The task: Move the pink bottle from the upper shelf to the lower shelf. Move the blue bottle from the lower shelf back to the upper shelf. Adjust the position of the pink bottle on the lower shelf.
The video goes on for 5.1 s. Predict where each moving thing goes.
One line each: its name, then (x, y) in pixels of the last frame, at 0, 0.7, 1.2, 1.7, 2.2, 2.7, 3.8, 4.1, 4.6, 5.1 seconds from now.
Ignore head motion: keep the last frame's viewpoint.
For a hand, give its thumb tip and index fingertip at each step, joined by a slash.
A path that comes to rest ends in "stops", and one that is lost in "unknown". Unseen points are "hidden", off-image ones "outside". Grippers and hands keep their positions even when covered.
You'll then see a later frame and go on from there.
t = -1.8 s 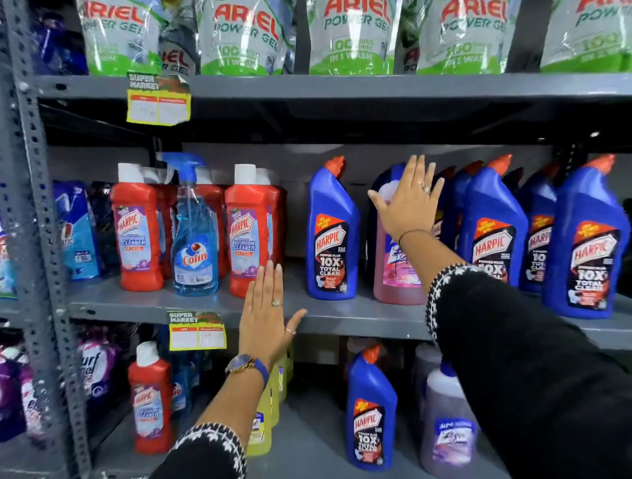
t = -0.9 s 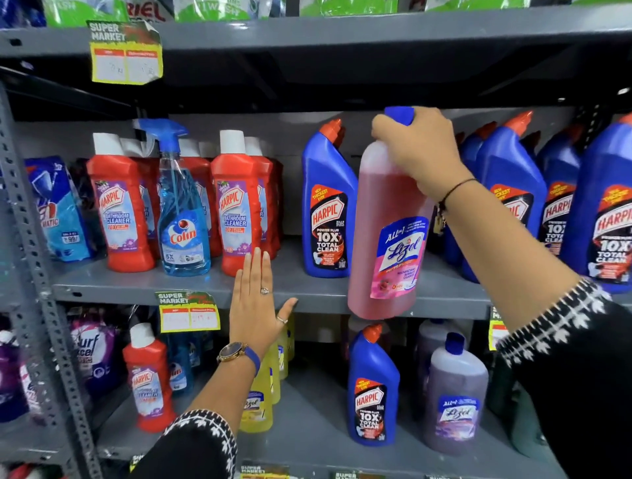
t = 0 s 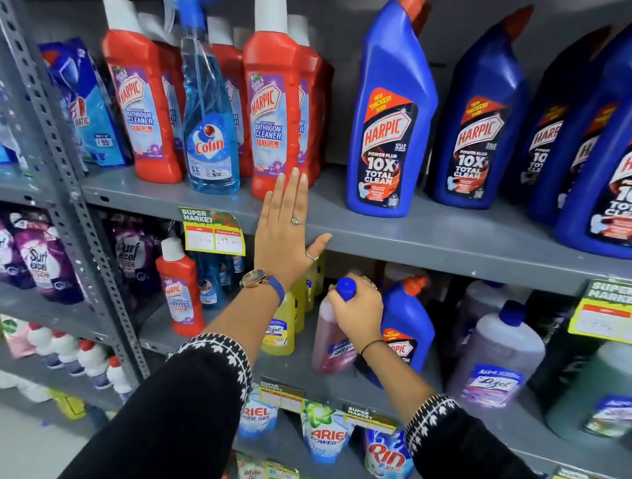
blue Harpic toilet cleaner bottle: (405, 332) (405, 332) (395, 336) (378, 365) (397, 279) (491, 131) (501, 130) stops
right hand: (332, 289)/(341, 296) (324, 276)/(340, 259) (381, 276)/(396, 298) (373, 278)/(380, 301) (423, 124)/(408, 158) outside (536, 9)/(522, 59) (461, 189)/(508, 156) (319, 297)/(349, 266) (337, 279)/(346, 291)

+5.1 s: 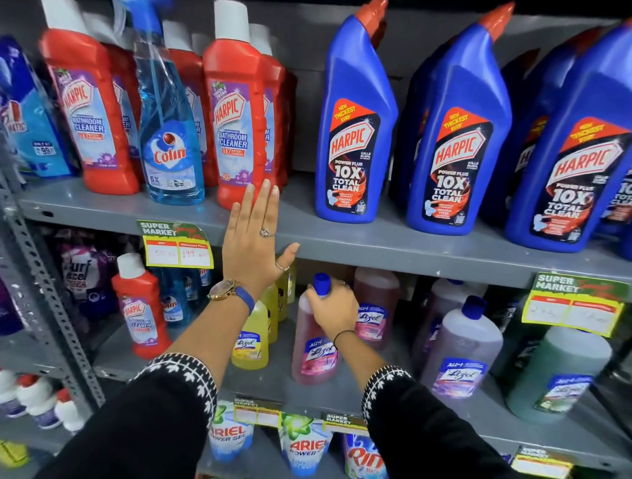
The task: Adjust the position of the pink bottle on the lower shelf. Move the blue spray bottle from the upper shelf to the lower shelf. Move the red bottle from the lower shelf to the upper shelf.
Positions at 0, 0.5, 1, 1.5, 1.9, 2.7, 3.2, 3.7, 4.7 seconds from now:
pink Lizol bottle: (317, 336) (371, 337) stops
blue Colin spray bottle: (166, 114) (166, 114) (166, 114) (166, 114) (166, 114) (91, 103) outside (122, 302) (100, 299)
left hand: (295, 231)/(270, 184) (295, 231)/(270, 184) (298, 236)/(273, 185) (150, 191)/(113, 131) outside outside outside outside outside
right hand: (310, 286)/(319, 298) (366, 292)/(374, 301) (357, 311)/(392, 288) (121, 344)/(133, 302) (23, 184)/(17, 147) (84, 124)/(143, 96) (3, 207)/(75, 187) (144, 311)/(181, 300) (105, 312)/(162, 302)

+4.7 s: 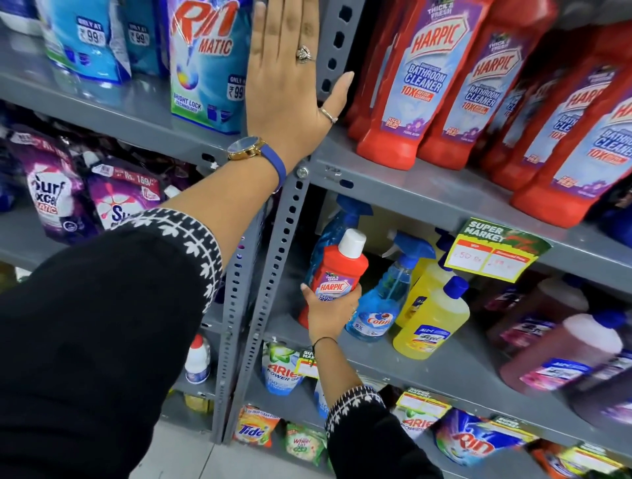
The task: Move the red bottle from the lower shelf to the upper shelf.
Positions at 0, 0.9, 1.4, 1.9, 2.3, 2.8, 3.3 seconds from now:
blue Colin spray bottle: (385, 294) (385, 294) (385, 294) (385, 294) (385, 294) (385, 294) (332, 281)
red Harpic bathroom cleaner bottle: (334, 281) (422, 170) (578, 26) (515, 76) (522, 69) stops
right hand: (302, 283)/(351, 281) (366, 178)/(462, 156) (506, 41)/outside (464, 87)/(573, 76) (346, 236)/(369, 220) (365, 291)/(401, 287) (316, 278)/(349, 274)

